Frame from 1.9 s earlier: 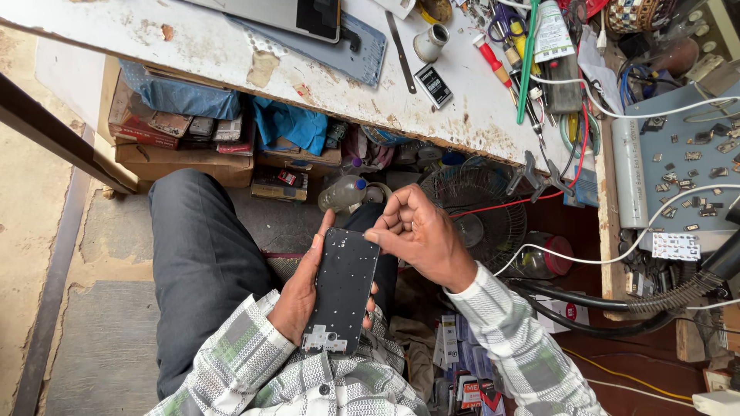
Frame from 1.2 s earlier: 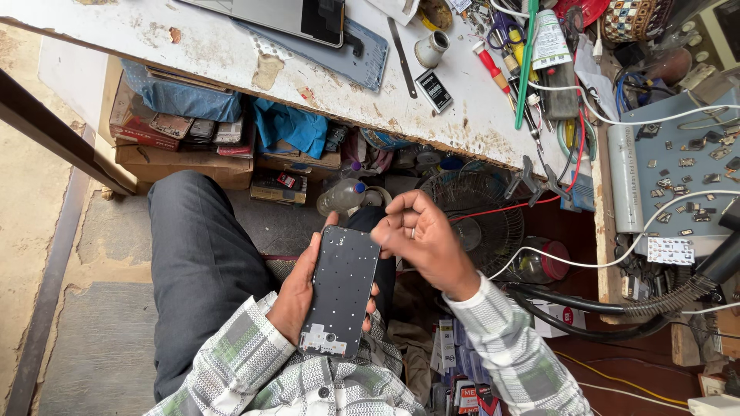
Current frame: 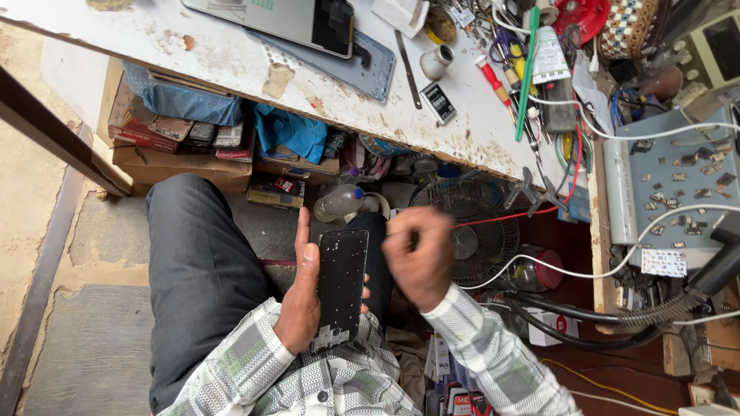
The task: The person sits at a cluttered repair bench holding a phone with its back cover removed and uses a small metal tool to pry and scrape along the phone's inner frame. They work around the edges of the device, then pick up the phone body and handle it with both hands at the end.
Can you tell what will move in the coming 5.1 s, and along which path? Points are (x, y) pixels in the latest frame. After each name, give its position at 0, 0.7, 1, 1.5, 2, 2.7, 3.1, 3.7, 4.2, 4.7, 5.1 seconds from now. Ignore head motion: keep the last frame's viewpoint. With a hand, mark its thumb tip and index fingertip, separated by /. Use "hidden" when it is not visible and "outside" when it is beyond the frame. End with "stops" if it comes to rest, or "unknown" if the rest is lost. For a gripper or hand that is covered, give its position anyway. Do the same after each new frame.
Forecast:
thin wooden pry stick: hidden hidden hidden hidden hidden (473, 106) (511, 115) (385, 239) (384, 242) (385, 241) (382, 235)
red-handled screwdriver: (497, 89) (497, 89) (497, 89) (497, 89) (493, 89) (463, 78) stops
left hand: (307, 247)/(299, 214) (304, 247)/(301, 213) (301, 249)/(302, 215) (284, 247)/(296, 215) (286, 244)/(304, 212) (283, 235)/(334, 233) (281, 233)/(332, 224) (288, 242)/(321, 216) (289, 241)/(318, 213) (287, 242)/(312, 213) (286, 243)/(309, 215)
right hand: (395, 227)/(406, 225) (369, 236)/(383, 215) (385, 235)/(392, 207) (400, 208)/(410, 202) (519, 129)/(502, 105) (473, 118)/(483, 117) (508, 132)/(516, 132) (371, 241)/(376, 233) stops

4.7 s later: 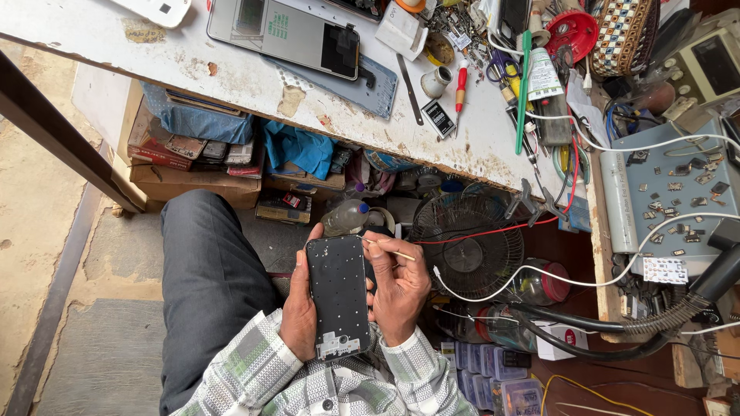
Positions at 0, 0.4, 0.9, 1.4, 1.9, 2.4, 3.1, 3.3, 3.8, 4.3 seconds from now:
thin wooden pry stick: (391, 251) (387, 245) (393, 249) (394, 249) (392, 245) (392, 254) (404, 258) (399, 264) (383, 268) (396, 270)
right hand: (375, 252)/(381, 245) (375, 248)/(380, 241) (376, 250)/(384, 242) (377, 249)/(384, 243) (377, 248)/(383, 240) (373, 255)/(382, 246) (387, 254)/(396, 247) (383, 258)/(394, 257) (372, 262)/(377, 261) (379, 260)/(388, 261)

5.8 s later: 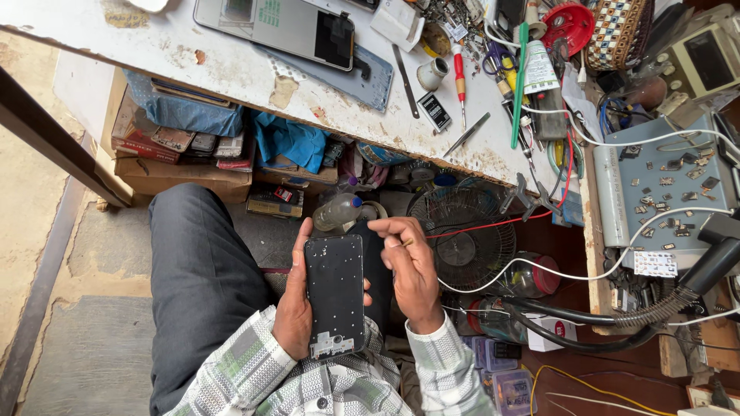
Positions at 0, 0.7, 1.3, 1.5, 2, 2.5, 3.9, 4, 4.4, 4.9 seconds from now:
black phone frame: (335, 296) (338, 299) (332, 295) (333, 293) (335, 290) (335, 290) (331, 288) (330, 287) (335, 292) (312, 263)
thin wooden pry stick: (404, 243) (407, 237) (409, 232) (410, 231) (387, 229) (384, 235) (420, 221) (409, 223) (386, 204) (407, 228)
left hand: (292, 254)/(304, 221) (297, 249)/(315, 226) (289, 250)/(308, 225) (289, 243)/(329, 229) (292, 247)/(302, 222) (292, 249)/(300, 221) (286, 249)/(296, 220) (285, 248)/(297, 218) (286, 247)/(309, 221) (260, 229)/(328, 235)
right hand: (386, 235)/(377, 224) (396, 211)/(393, 193) (381, 234)/(374, 220) (392, 238)/(388, 213) (375, 233)/(374, 225) (373, 235)/(373, 231) (408, 226)/(406, 213) (400, 226)/(393, 211) (382, 205)/(383, 199) (402, 236)/(394, 214)

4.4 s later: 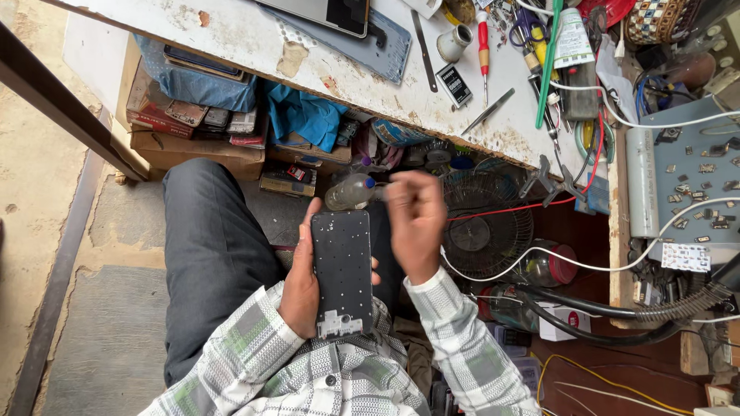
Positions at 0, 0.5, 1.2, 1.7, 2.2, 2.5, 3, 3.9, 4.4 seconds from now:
black phone frame: (343, 273) (321, 243) (308, 228) (304, 226) (308, 228) (323, 237) (328, 238) (328, 244) (327, 250)
thin wooden pry stick: (399, 185) (420, 211) (402, 256) (385, 278) (382, 265) (342, 234) (321, 216) (360, 230) (322, 225)
left hand: (295, 225)/(319, 200) (270, 207)/(338, 215) (257, 192)/(319, 192) (265, 191)/(309, 188) (269, 189)/(318, 189) (289, 185)/(331, 194) (289, 187)/(329, 197) (289, 194)/(334, 200) (294, 192)/(323, 206)
right hand: (395, 186)/(396, 180) (414, 219)/(407, 196) (400, 256)/(402, 242) (380, 287)/(379, 274) (375, 272)/(375, 258) (327, 240)/(331, 232) (317, 220)/(318, 206) (336, 243)/(338, 215) (318, 234)/(316, 217)

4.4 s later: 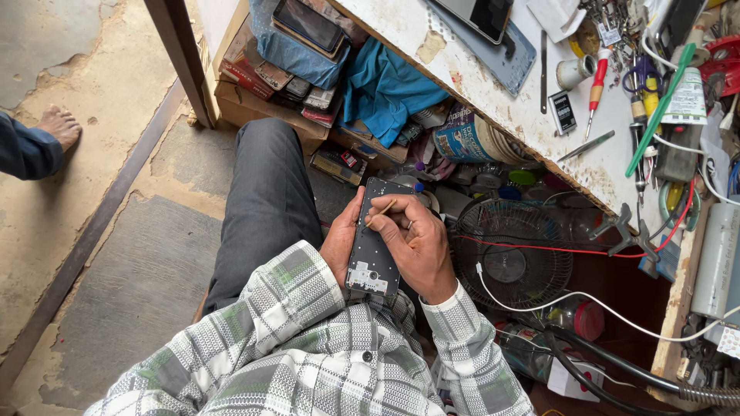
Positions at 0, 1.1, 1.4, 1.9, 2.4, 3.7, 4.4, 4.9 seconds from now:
thin wooden pry stick: (382, 211) (393, 203) (384, 213) (367, 228) (370, 233) (412, 219) (506, 219) (513, 242)
left hand: (363, 174)/(388, 194) (365, 175)/(391, 196) (369, 177)/(397, 194) (371, 179)/(403, 206) (374, 176)/(403, 198) (370, 181)/(402, 204) (373, 184)/(413, 208) (372, 175)/(410, 193)
right hand: (376, 220)/(378, 203) (384, 209)/(388, 199) (380, 218)/(384, 208) (365, 233)/(366, 219) (367, 240)/(367, 227) (397, 222)/(400, 214) (491, 212)/(501, 201) (501, 241)/(504, 238)

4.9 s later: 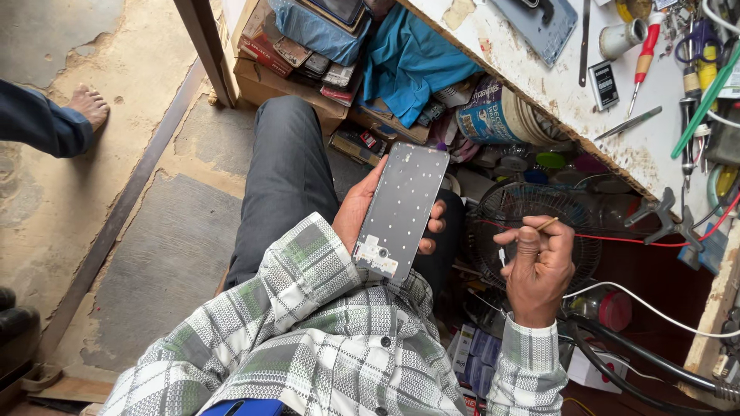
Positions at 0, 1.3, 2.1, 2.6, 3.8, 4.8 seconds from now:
black phone frame: (400, 211) (491, 303) (394, 155) (393, 153) (403, 159) (472, 136)
thin wooden pry stick: (539, 228) (641, 116) (684, 96) (684, 96) (684, 96) hidden
left hand: (391, 155)/(431, 174) (412, 232)/(484, 162) (322, 126)/(411, 113) (324, 120)/(409, 115) (335, 128)/(417, 117) (378, 126)/(369, 77)
right hand: (526, 226)/(529, 224) (632, 122)/(656, 117) (413, 244)/(420, 238) (425, 249)/(433, 235) (416, 240)/(473, 209) (467, 201)/(555, 146)

